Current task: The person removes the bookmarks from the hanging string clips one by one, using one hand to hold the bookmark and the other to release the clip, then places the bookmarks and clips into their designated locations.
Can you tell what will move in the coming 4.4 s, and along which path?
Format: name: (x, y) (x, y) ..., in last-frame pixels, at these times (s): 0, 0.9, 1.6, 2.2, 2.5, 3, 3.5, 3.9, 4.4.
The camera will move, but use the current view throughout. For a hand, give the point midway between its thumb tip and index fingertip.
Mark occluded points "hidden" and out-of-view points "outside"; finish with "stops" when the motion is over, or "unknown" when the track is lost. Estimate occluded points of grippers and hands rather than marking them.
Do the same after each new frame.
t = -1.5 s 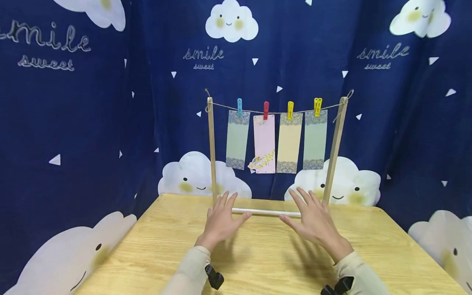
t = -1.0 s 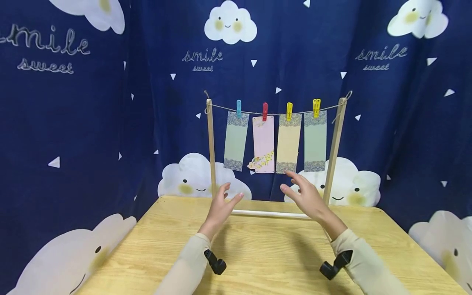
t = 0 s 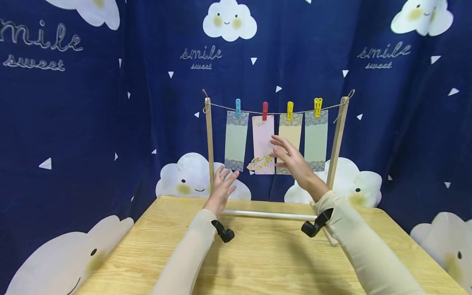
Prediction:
pale green bookmark with blue patterned ends: (236, 141) (236, 141) (237, 142) (235, 144) (236, 146) (236, 146) (237, 148) stops
right hand: (275, 141) (265, 122) (254, 110) (250, 105) (245, 102) (240, 100) (243, 104) (248, 101) (252, 97)

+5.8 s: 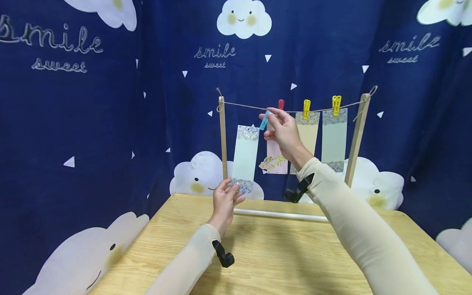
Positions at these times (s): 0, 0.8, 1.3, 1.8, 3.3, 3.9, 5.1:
pale green bookmark with blue patterned ends: (246, 159) (243, 169) (241, 175) (241, 183) (235, 208) (231, 222) (233, 247)
light blue clothespin: (264, 121) (269, 135) (273, 143) (279, 153) (299, 187) (315, 207) (326, 231)
left hand: (239, 181) (237, 191) (235, 197) (236, 206) (229, 230) (225, 239) (228, 257)
right hand: (269, 111) (274, 125) (278, 133) (283, 143) (300, 177) (313, 196) (321, 218)

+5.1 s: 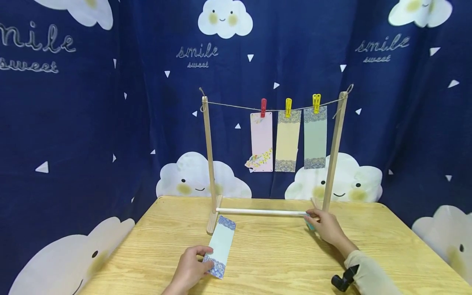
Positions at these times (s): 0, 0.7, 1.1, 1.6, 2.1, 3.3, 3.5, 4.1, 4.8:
left hand: (215, 257) (218, 261) (218, 261) (218, 263) (217, 262) (233, 209) (235, 201) (240, 177) (249, 164)
right hand: (307, 213) (305, 219) (301, 222) (301, 223) (300, 220) (299, 185) (296, 178) (288, 154) (284, 123)

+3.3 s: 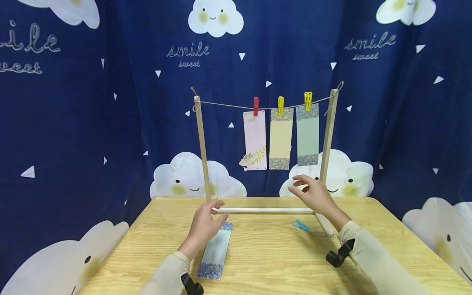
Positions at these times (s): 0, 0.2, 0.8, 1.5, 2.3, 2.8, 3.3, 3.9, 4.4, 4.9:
left hand: (228, 209) (230, 200) (235, 176) (244, 163) (249, 160) (250, 161) (246, 160) (245, 161) (246, 161) (243, 164)
right hand: (293, 183) (290, 175) (282, 152) (276, 121) (263, 98) (251, 100) (251, 103) (253, 100) (258, 95) (263, 89)

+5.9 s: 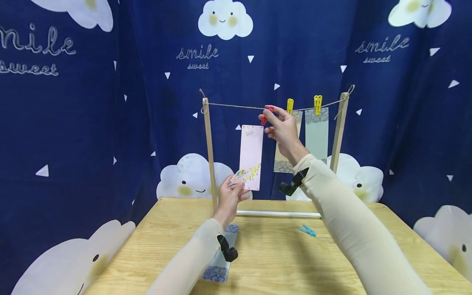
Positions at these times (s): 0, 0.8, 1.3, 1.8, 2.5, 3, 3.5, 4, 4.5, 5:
pink floral bookmark: (251, 157) (247, 163) (247, 169) (239, 176) (236, 184) (233, 193) (224, 201) (223, 214) (224, 229) (223, 242)
red clothespin: (266, 116) (275, 130) (278, 139) (278, 149) (280, 161) (286, 168) (296, 178) (306, 189) (314, 207) (320, 219)
left hand: (244, 179) (242, 185) (238, 189) (231, 195) (227, 203) (222, 211) (214, 220) (212, 230) (212, 242) (212, 253)
right hand: (266, 109) (274, 122) (277, 131) (278, 141) (280, 155) (284, 163) (296, 171) (305, 182) (311, 198) (315, 211)

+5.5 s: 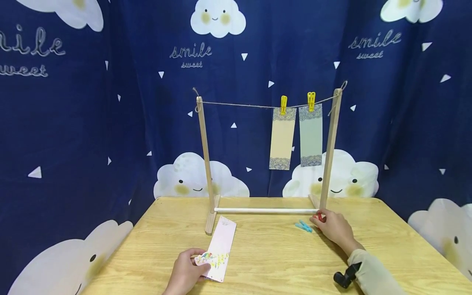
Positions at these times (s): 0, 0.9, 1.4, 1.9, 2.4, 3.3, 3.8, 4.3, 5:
red clothespin: (320, 217) (318, 220) (318, 221) (318, 222) (317, 228) stops
left hand: (209, 258) (212, 265) (213, 268) (212, 267) (205, 237) (220, 216) (226, 206) (235, 204) (242, 192)
right hand: (315, 216) (312, 220) (312, 224) (312, 223) (317, 202) (317, 189) (318, 182) (315, 178) (314, 169)

